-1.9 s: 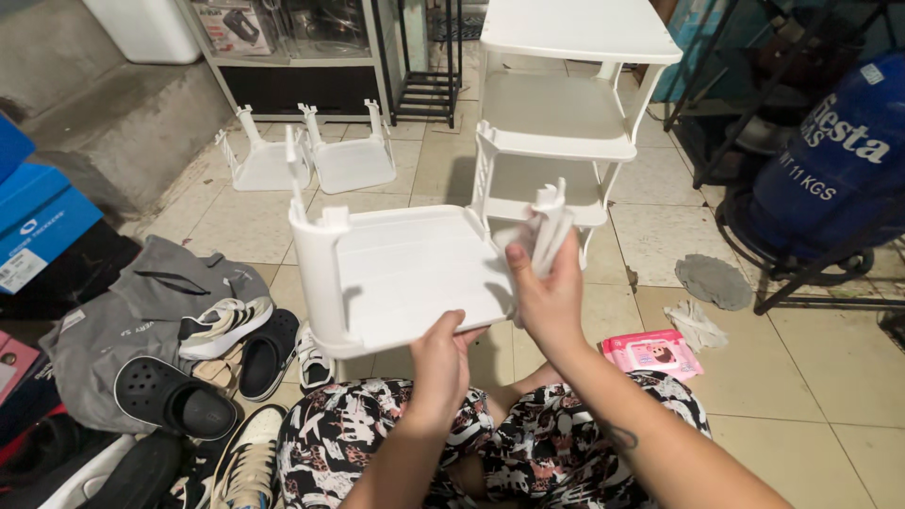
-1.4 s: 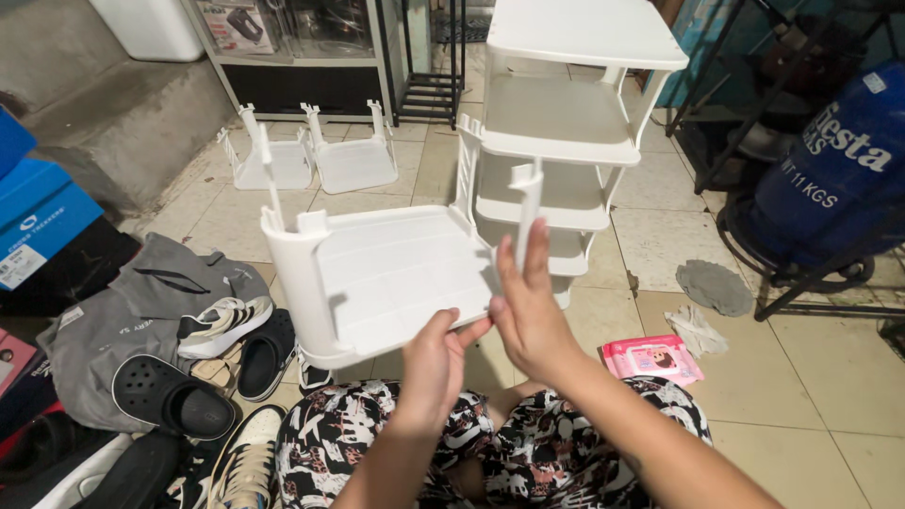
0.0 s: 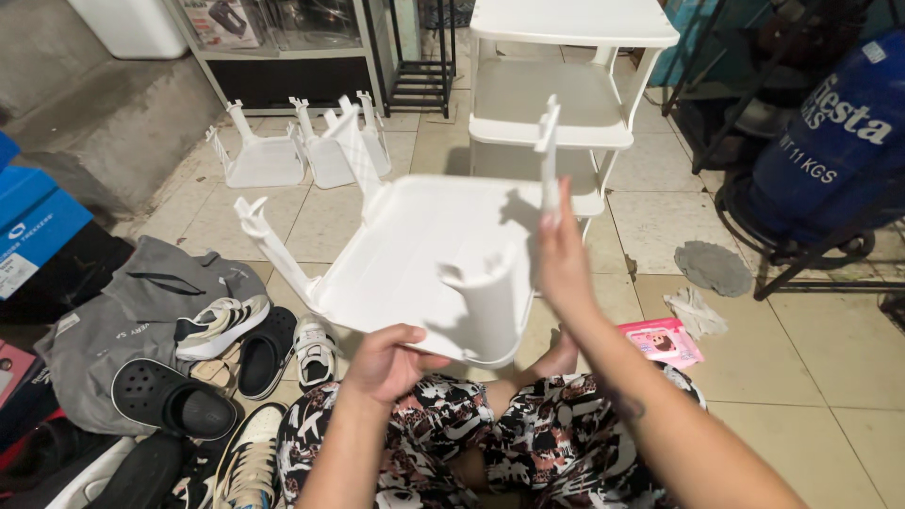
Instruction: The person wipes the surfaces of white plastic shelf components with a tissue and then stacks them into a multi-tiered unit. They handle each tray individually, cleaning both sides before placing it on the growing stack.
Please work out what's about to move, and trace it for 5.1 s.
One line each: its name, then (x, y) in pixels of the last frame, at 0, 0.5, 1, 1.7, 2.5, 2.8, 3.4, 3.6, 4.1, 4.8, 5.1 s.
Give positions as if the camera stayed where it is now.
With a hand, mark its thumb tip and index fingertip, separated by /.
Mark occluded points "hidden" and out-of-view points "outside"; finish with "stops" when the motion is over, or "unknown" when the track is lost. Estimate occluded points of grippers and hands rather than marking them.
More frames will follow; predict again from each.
white plastic shelf tray with legs: (424, 266) (446, 287) (502, 289) (516, 287) (507, 271) (451, 252) (476, 284) (482, 286) (468, 283) (499, 296) (475, 282)
white wet wipe: (540, 233) (512, 233) (444, 297) (448, 259) (449, 242) (470, 309) (499, 172) (444, 228) (497, 219) (450, 223) (524, 196)
left hand: (418, 331)/(444, 296) (447, 350)/(467, 321) (469, 372)/(484, 341) (478, 369)/(498, 339) (479, 370)/(494, 347) (440, 362)/(455, 314) (459, 377)/(477, 328) (448, 374)/(468, 323) (445, 370)/(462, 313) (475, 381)/(493, 346) (471, 361)/(482, 326)
right hand: (545, 217)/(567, 182) (515, 255)/(483, 226) (438, 347)/(421, 322) (446, 286)/(438, 257) (448, 278)/(430, 250) (490, 345)/(461, 323) (480, 215)/(503, 167) (432, 291)/(424, 236) (472, 284)/(481, 221) (453, 255)/(432, 232) (507, 222)/(517, 193)

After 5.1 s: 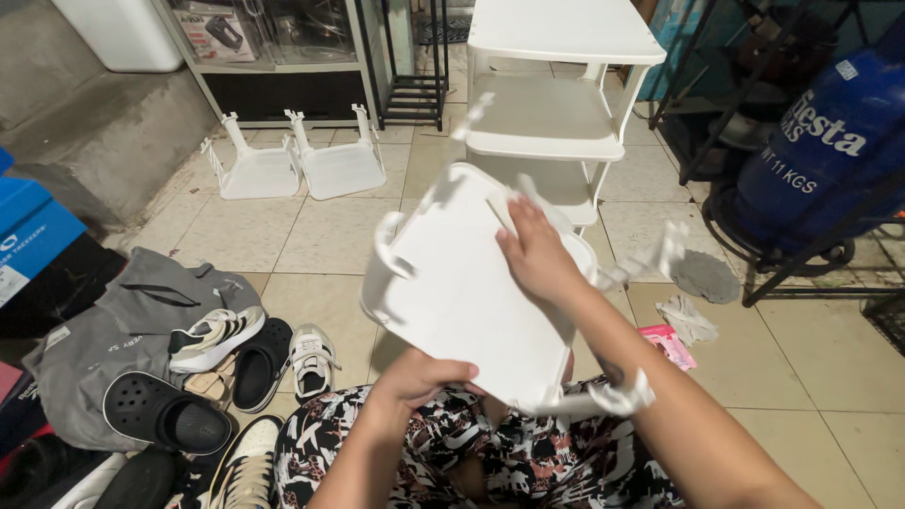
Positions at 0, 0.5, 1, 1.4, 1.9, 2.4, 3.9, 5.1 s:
white plastic shelf tray with legs: (474, 290) (430, 273) (476, 252) (491, 320) (479, 264) (501, 277) hidden outside
white wet wipe: (520, 205) (483, 287) (620, 221) (600, 196) (468, 313) (466, 252) outside (685, 10)
left hand: (471, 368)/(482, 333) (424, 315)/(442, 294) (362, 289)/(343, 254) (400, 290)/(446, 275) (372, 285)/(418, 267) (395, 262)/(427, 248) outside outside
right hand: (504, 230)/(513, 202) (543, 344)/(492, 298) (577, 232)/(577, 202) (593, 205)/(583, 198) (484, 369)/(460, 318) (470, 310)/(460, 256) outside outside

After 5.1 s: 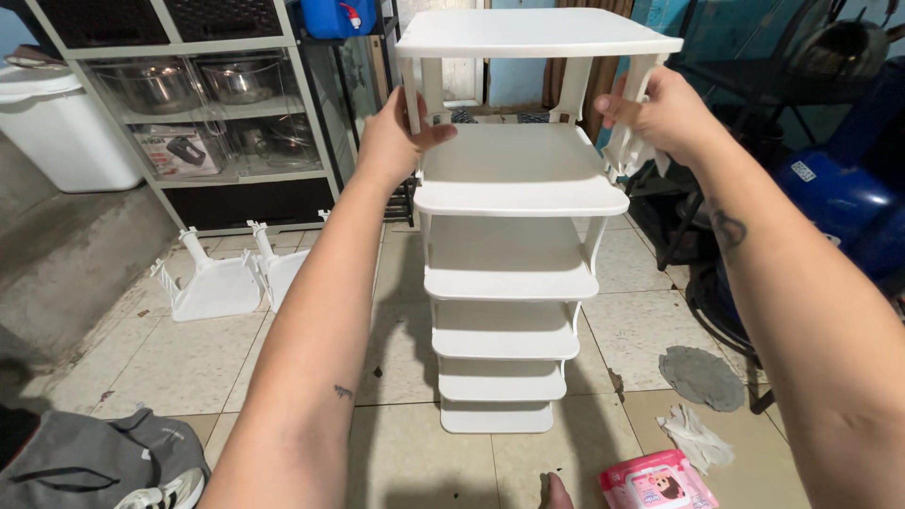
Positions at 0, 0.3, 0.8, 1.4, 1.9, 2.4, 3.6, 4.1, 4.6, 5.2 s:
white plastic shelf tray with legs: (534, 40) (534, 48) (491, 50) (490, 42) (506, 56) (590, 98) (417, 84) (484, 122) (492, 88) (510, 110)
white multi-tier shelf stack: (509, 283) (509, 283) (509, 283) (509, 283) (509, 283) (509, 283) (509, 283) (509, 283) (509, 283) (521, 195)
left hand: (458, 134)/(421, 113) (457, 147)/(423, 110) (396, 159)/(381, 146) (449, 215)/(405, 172) (436, 253)/(414, 190) (466, 215)/(430, 213) (343, 137)/(336, 140) (403, 145)/(383, 139) (394, 73)/(384, 68) (429, 74)/(425, 82)
right hand: (597, 108)/(611, 110) (595, 113)/(606, 123) (598, 112)/(624, 74) (588, 107)/(609, 66) (595, 100)/(617, 58) (583, 153)/(599, 118) (534, 90)/(538, 82) (574, 161)/(564, 152) (552, 146)/(540, 127) (551, 56)/(551, 39)

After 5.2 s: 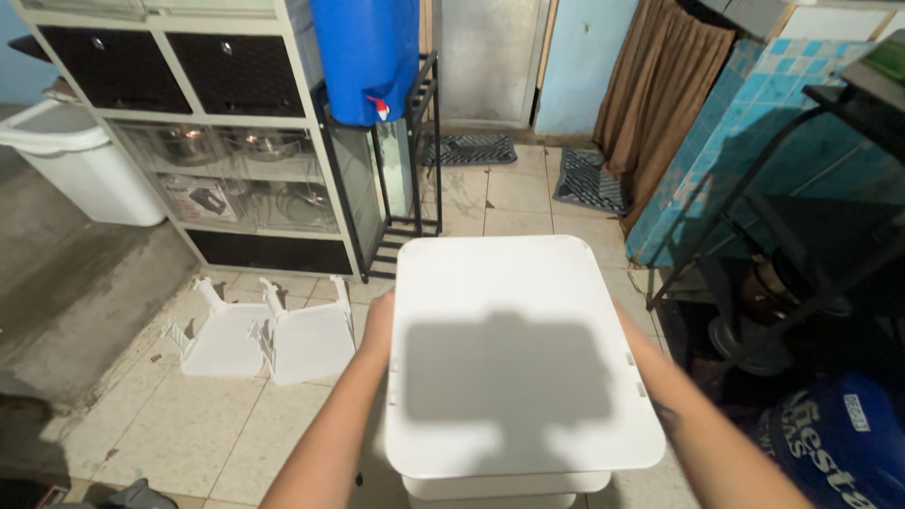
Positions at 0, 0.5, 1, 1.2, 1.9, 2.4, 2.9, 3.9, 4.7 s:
white plastic shelf tray with legs: (512, 353) (521, 302) (584, 279) (564, 294) (561, 282) (593, 266) (579, 270) (548, 269) (569, 262)
white multi-tier shelf stack: (502, 489) (440, 464) (486, 471) (469, 472) (441, 460) (464, 470) (460, 460) (456, 479) (468, 459)
left hand: (426, 298)/(424, 292) (358, 297)/(352, 270) (373, 453)/(371, 408) outside/(388, 492) outside/(418, 463) (404, 380)/(400, 339) (400, 384)/(401, 344) (393, 404)/(380, 373) (407, 390)/(394, 359)
right hand: (572, 291)/(578, 257) (589, 414)/(578, 416) (670, 337)/(663, 331) (687, 336)/(685, 330) outside/(562, 452) (561, 476)/(573, 433) (561, 475)/(582, 420) (537, 488)/(565, 425) (550, 465)/(576, 417)

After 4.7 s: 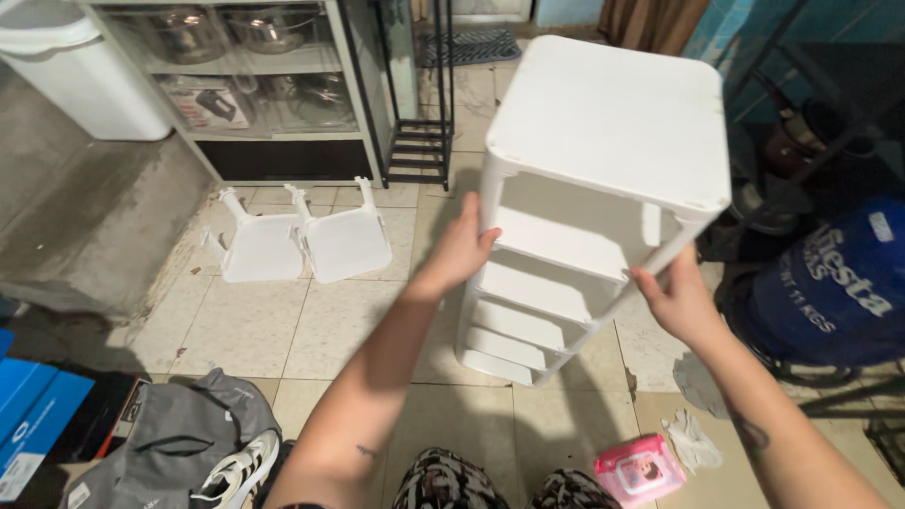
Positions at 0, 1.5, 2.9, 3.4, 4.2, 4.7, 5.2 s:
white plastic shelf tray with legs: (615, 127) (425, 9) hidden (512, 76) stops
white plastic shelf tray with legs: (346, 242) (346, 242) (346, 242) (369, 337) (380, 419) (373, 350) (424, 302)
white plastic shelf tray with legs: (263, 247) (263, 247) (255, 225) (246, 303) (222, 360) stops
white multi-tier shelf stack: (540, 297) (413, 147) (579, 182) stops
white wet wipe: hidden hidden hidden hidden (474, 408) (522, 291) (577, 220)
left hand: (497, 229)/(481, 205) (440, 124)/(421, 65) (327, 261)/(322, 255) (334, 366)/(337, 356) (318, 432)/(322, 427) (158, 373)/(195, 270) (298, 336)/(321, 293)
right hand: (634, 272)/(659, 229) (451, 216)/(431, 186) (441, 275)/(435, 265) (424, 333)/(416, 326) (452, 417)/(470, 396) (514, 288)/(496, 276) (567, 203)/(553, 199)

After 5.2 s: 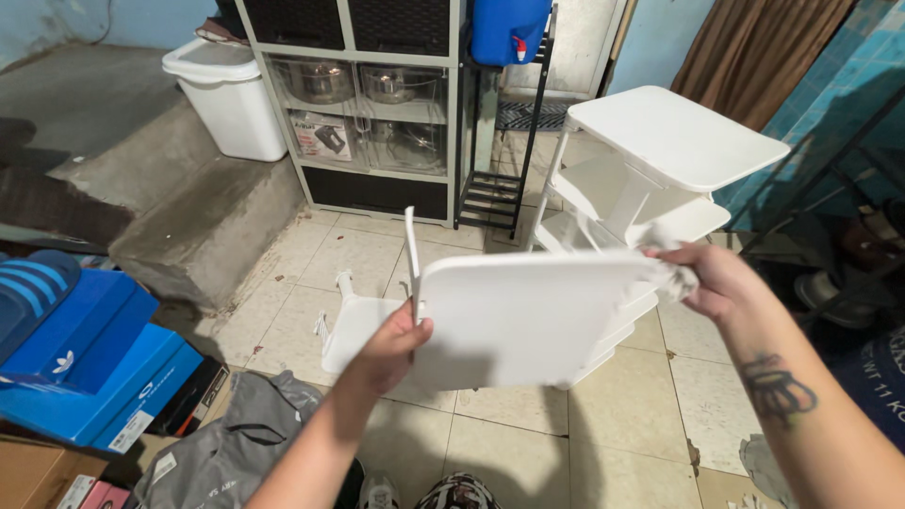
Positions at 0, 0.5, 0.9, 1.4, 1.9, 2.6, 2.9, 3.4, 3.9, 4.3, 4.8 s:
white plastic shelf tray with legs: (523, 317) (551, 323) (545, 313) (555, 272) (544, 241) (552, 238) (574, 237) (527, 281) (523, 298) (522, 298) (511, 296)
white wet wipe: (670, 262) (543, 230) (636, 203) (631, 243) (580, 297) (712, 226) (740, 288) (550, 352) (530, 399) (611, 215) (620, 222)
left hand: (431, 324)/(445, 294) (454, 297)/(510, 294) (458, 300)/(505, 301) (451, 286)/(522, 271) (429, 271)/(487, 244) (433, 273)/(491, 245) (453, 265)/(500, 261) (520, 311)/(539, 300) (514, 298)/(546, 298) (517, 314)/(549, 298) (527, 329)/(551, 318)
right hand: (664, 246)/(646, 242) (541, 263)/(542, 228) (595, 251)/(640, 200) (619, 291)/(630, 233) (578, 357)/(584, 294) (646, 279)/(709, 226) (674, 291)/(699, 262) (596, 375)/(572, 342) (573, 400)/(552, 374) (615, 256)/(616, 201) (597, 261)/(604, 206)

